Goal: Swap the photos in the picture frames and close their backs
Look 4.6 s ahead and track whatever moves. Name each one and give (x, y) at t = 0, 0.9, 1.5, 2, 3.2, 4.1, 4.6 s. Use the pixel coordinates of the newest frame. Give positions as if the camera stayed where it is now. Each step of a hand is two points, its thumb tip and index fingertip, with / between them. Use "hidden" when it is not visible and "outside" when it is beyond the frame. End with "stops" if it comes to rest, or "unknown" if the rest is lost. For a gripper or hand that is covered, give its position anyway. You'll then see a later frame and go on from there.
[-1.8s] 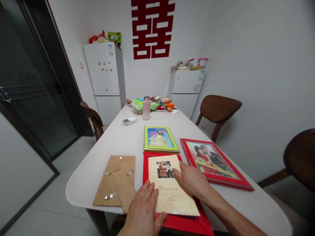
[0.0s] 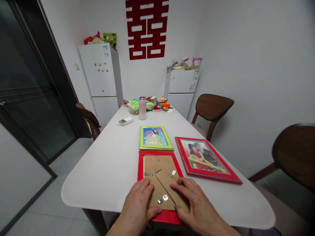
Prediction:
left hand: (158, 211)/(155, 187) (164, 229)/(154, 189) (166, 229)/(154, 189) (164, 230)/(153, 190) (163, 231)/(154, 191) (160, 233)/(153, 199) (168, 220)/(172, 207)
right hand: (180, 206)/(171, 187) (173, 202)/(166, 186) (174, 178)/(170, 175) (164, 209)/(155, 203) (146, 173)/(145, 176) (154, 156)/(154, 158) (175, 161)/(171, 161)

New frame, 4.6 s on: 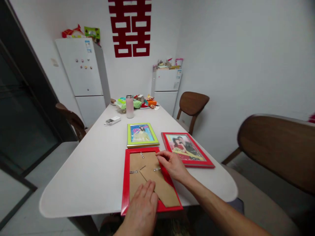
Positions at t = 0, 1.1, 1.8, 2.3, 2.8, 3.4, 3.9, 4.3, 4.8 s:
red picture frame: (149, 177) (187, 142) (186, 146) stops
lime green picture frame: (142, 134) (142, 134) (142, 134) (140, 148) (148, 177) stops
photo of woman in gown with cream paper insert: (142, 134) (142, 134) (142, 133) (140, 146) hidden hidden hidden hidden hidden
left hand: (155, 210)/(158, 198) (180, 157)/(174, 147) (148, 150)/(144, 146) (132, 153)/(132, 150) (157, 211)/(161, 186) (170, 208)/(171, 196) (167, 219)/(166, 195) (142, 218)/(141, 199) (142, 220)/(141, 199)
right hand: (159, 155)/(156, 156) (197, 139)/(193, 138) (155, 144)/(152, 138) (137, 165)/(136, 158) (162, 157)/(157, 148) (163, 172)/(160, 166) (160, 169)/(156, 166) (148, 196)/(145, 200) (132, 175)/(133, 178)

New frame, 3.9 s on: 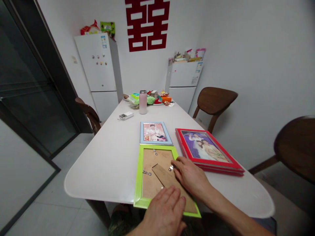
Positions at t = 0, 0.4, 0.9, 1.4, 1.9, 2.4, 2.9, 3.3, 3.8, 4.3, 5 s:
lime green picture frame: (162, 176) (162, 176) (162, 176) (163, 177) (164, 176) (163, 176) (163, 176) (163, 176) (163, 176) (166, 174) (179, 170)
brown backing board with stand: (162, 174) (161, 174) (161, 173) (163, 175) (163, 174) (162, 173) (150, 176) (139, 175) (113, 167) stops
photo of woman in gown with cream paper insert: hidden hidden hidden hidden hidden hidden (163, 171) (163, 171) (163, 171) (166, 172) (176, 166)
left hand: (183, 221)/(183, 197) (155, 215)/(154, 196) (155, 217)/(155, 196) (158, 216)/(155, 197) (158, 215)/(157, 196) (154, 201)/(150, 179) (139, 170)/(141, 168) (130, 168)/(132, 168) (107, 164)/(106, 165) (123, 170)/(117, 160) (191, 201)/(187, 170)
right hand: (176, 169)/(171, 165) (162, 195)/(159, 198) (145, 171)/(146, 175) (155, 153)/(155, 154) (155, 156)/(152, 153) (166, 179)/(161, 167) (164, 173)/(159, 167) (169, 181)/(163, 179) (168, 183)/(167, 182) (185, 175)/(184, 161) (186, 167)/(182, 146)

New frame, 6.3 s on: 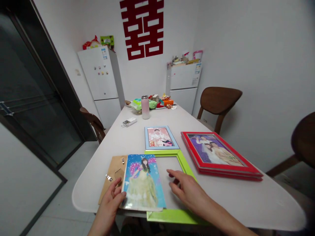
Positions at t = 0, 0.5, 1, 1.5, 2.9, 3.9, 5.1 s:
brown backing board with stand: (116, 178) (116, 178) (116, 178) (116, 178) (116, 178) (120, 179) (168, 180)
photo of woman in gown with cream paper insert: (143, 182) (145, 183) (193, 193) (182, 180) (171, 180) (172, 182) hidden
left hand: (126, 188)/(123, 178) (136, 187)/(139, 178) (173, 213)/(181, 196) (155, 201)/(155, 183) (165, 201)/(166, 184) (113, 211)/(112, 190) (169, 210)/(164, 192)
right hand: (173, 181)/(167, 170) (163, 181)/(156, 174) unknown

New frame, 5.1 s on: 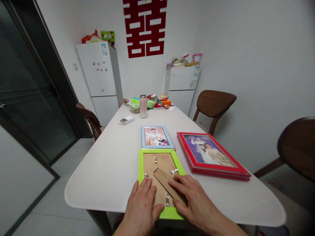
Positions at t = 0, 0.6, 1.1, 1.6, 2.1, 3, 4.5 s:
lime green picture frame: (163, 180) (165, 179) (165, 180) (164, 179) (164, 180) (165, 180) (168, 155)
left hand: (162, 206)/(158, 189) (166, 221)/(160, 193) (167, 221)/(158, 193) (167, 223)/(159, 195) (167, 223)/(158, 194) (168, 225)/(156, 202) (194, 180)/(170, 159)
right hand: (177, 198)/(168, 182) (176, 169)/(171, 171) (178, 175)/(171, 175) (166, 200)/(164, 202) (167, 199)/(163, 200) (157, 164)/(155, 164) (195, 164)/(187, 156)

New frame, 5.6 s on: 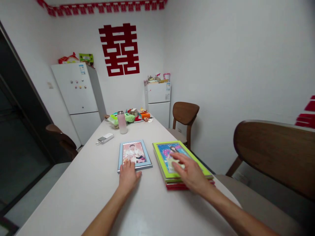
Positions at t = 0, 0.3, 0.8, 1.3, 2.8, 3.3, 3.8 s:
light blue picture frame: (134, 154) (130, 176) (116, 207) (109, 204) (118, 201) (118, 200) (122, 199)
left hand: (141, 171)/(139, 163) (131, 201)/(129, 194) outside/(129, 226) (101, 228)/(98, 208) outside/(117, 233) outside/(115, 235) outside/(115, 235)
right hand: (173, 164)/(168, 156) (149, 199)/(143, 184) (152, 196)/(149, 178) (124, 217)/(124, 194) (130, 223)/(125, 221) (126, 218)/(121, 222) (115, 191)/(117, 195)

